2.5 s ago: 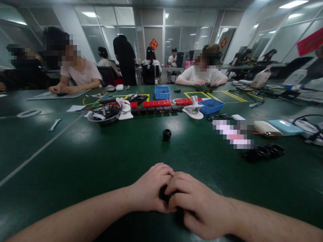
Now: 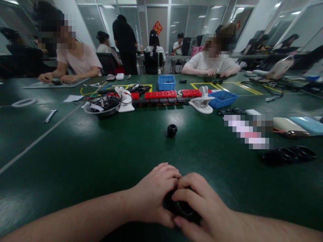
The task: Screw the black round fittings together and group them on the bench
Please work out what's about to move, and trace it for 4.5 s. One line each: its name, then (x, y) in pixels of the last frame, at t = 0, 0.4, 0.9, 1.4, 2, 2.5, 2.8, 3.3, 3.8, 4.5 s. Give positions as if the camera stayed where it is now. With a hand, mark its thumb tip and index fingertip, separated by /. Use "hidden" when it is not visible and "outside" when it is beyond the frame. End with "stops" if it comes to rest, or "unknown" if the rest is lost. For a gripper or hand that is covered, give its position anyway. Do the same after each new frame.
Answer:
black round threaded fitting: (184, 206) (171, 203) (183, 204) (183, 208) (171, 202) (184, 204) (188, 207) (192, 211) (193, 208) (190, 208)
black ring lock nut: (171, 202) (167, 202) (171, 202) (170, 202) (168, 202) (183, 208) (189, 214) (200, 200) (202, 206) (201, 204)
left hand: (178, 227)/(186, 195) (179, 224)/(187, 195) (180, 227)/(186, 195) (174, 228)/(187, 193) (179, 227)/(186, 192) (166, 211)/(176, 165) (180, 229)/(207, 205) (191, 226)/(195, 211) (222, 230)/(185, 199) (184, 219)/(204, 215)
right hand: (181, 217)/(173, 203) (192, 222)/(175, 227) (189, 230)/(177, 214) (186, 218)/(174, 207) (190, 233)/(175, 232) (233, 209)/(192, 171) (203, 230)/(179, 179) (194, 223)/(186, 203) (195, 227)/(185, 203) (193, 221)/(183, 203)

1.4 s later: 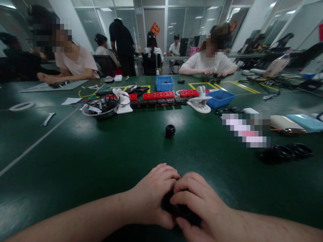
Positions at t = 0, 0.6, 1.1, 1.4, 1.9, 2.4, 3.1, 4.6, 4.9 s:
black round threaded fitting: (181, 208) (169, 203) (182, 204) (186, 208) (190, 211) (191, 208) (188, 208) (189, 208) (187, 200)
black ring lock nut: (168, 202) (166, 203) (181, 209) (187, 214) (198, 200) (199, 206) (198, 204) (198, 204) (197, 201)
left hand: (173, 228)/(185, 193) (178, 227)/(184, 192) (164, 212)/(174, 165) (177, 230)/(204, 204) (190, 226)/(193, 211) (220, 230)/(183, 199) (182, 219)/(202, 215) (184, 216)/(197, 208) (189, 214)/(177, 199)
right hand: (183, 218)/(171, 208) (187, 233)/(173, 233) (227, 208)/(189, 171) (201, 230)/(177, 179) (192, 223)/(184, 204) (193, 227)/(183, 203) (192, 221)/(181, 203) (192, 220)/(185, 204) (192, 221)/(184, 202)

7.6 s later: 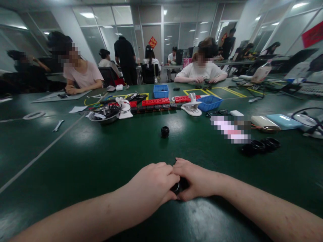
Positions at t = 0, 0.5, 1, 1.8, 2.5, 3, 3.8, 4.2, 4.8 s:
left hand: (174, 198)/(178, 185) (179, 197)/(169, 180) (171, 196)/(184, 188) (177, 195)/(167, 182) (169, 192)/(189, 196) (173, 194)/(177, 186) (181, 200)/(183, 181) (167, 192)/(187, 190) (173, 199)/(173, 182)

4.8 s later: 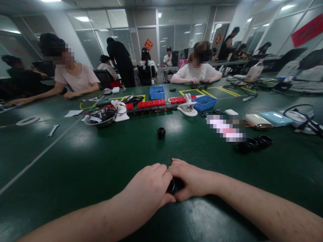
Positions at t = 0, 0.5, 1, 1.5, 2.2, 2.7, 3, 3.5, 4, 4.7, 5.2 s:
left hand: (169, 200)/(168, 183) (176, 200)/(170, 180) (164, 191)/(183, 195) (169, 196)/(170, 181) (176, 192)/(174, 179) (164, 193)/(181, 192) (168, 199)/(174, 184) (175, 196)/(165, 182) (166, 197)/(180, 188) (173, 196)/(167, 182) (177, 195)/(164, 181)
right hand: (175, 202)/(166, 186) (175, 203)/(164, 185) (175, 201)/(172, 189) (175, 201)/(166, 187) (175, 201)/(167, 186) (175, 201)/(171, 189) (175, 202)/(165, 186) stops

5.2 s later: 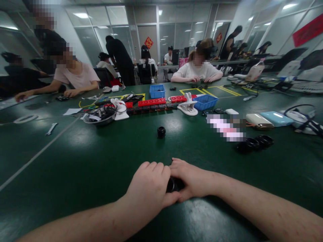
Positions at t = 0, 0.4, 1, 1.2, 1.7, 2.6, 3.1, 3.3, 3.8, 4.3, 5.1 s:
black round threaded fitting: (171, 185) (172, 190) (171, 187) (171, 186) (170, 185) (171, 187) (173, 185) (171, 185) (167, 185) (167, 185) (159, 174)
black ring lock nut: (179, 184) (180, 184) (179, 185) (178, 185) (179, 185) (178, 185) (179, 185) (178, 184) (170, 187) (168, 189) (172, 162)
left hand: (177, 195)/(164, 181) (167, 191)/(178, 192) (166, 197)/(176, 183) (170, 198)/(165, 180) (180, 198)/(166, 181) (167, 196)/(173, 186) (173, 195)/(164, 184) (174, 194)/(164, 183) (156, 212)/(164, 163) (167, 208)/(175, 170) (166, 189)/(160, 173)
right hand: (175, 203)/(165, 184) (174, 202)/(165, 187) (175, 202)/(165, 186) (175, 202)/(165, 185) (175, 201)/(165, 184) (174, 202)/(166, 186) (174, 203)/(168, 186) (175, 202)/(167, 185) (174, 203)/(162, 181) (167, 210)/(162, 175) (172, 170)/(168, 156)

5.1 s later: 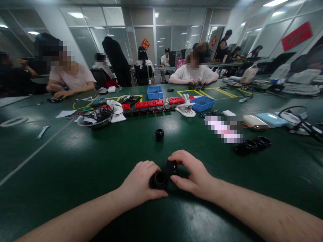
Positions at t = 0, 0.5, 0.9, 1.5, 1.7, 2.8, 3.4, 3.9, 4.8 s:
black round threaded fitting: (158, 179) (156, 175) (155, 173) (156, 175) (157, 176) (157, 176) (157, 177) (157, 176) (192, 140)
black ring lock nut: (172, 168) (171, 164) (171, 160) (174, 169) (174, 170) stops
left hand: (165, 195)/(159, 178) (163, 190)/(158, 174) (162, 186)/(157, 172) (163, 190)/(158, 173) (163, 192)/(159, 174) (164, 193)/(160, 174) (154, 195)/(159, 155) (154, 194)/(158, 156) (156, 191)/(151, 154)
right hand: (172, 176)/(167, 161) (171, 169)/(169, 158) (172, 169)/(176, 166) (175, 178)/(168, 164) (176, 180)/(169, 166) (174, 182)/(170, 172) (167, 172)/(166, 148) (156, 193)/(151, 170) (189, 143)/(190, 137)

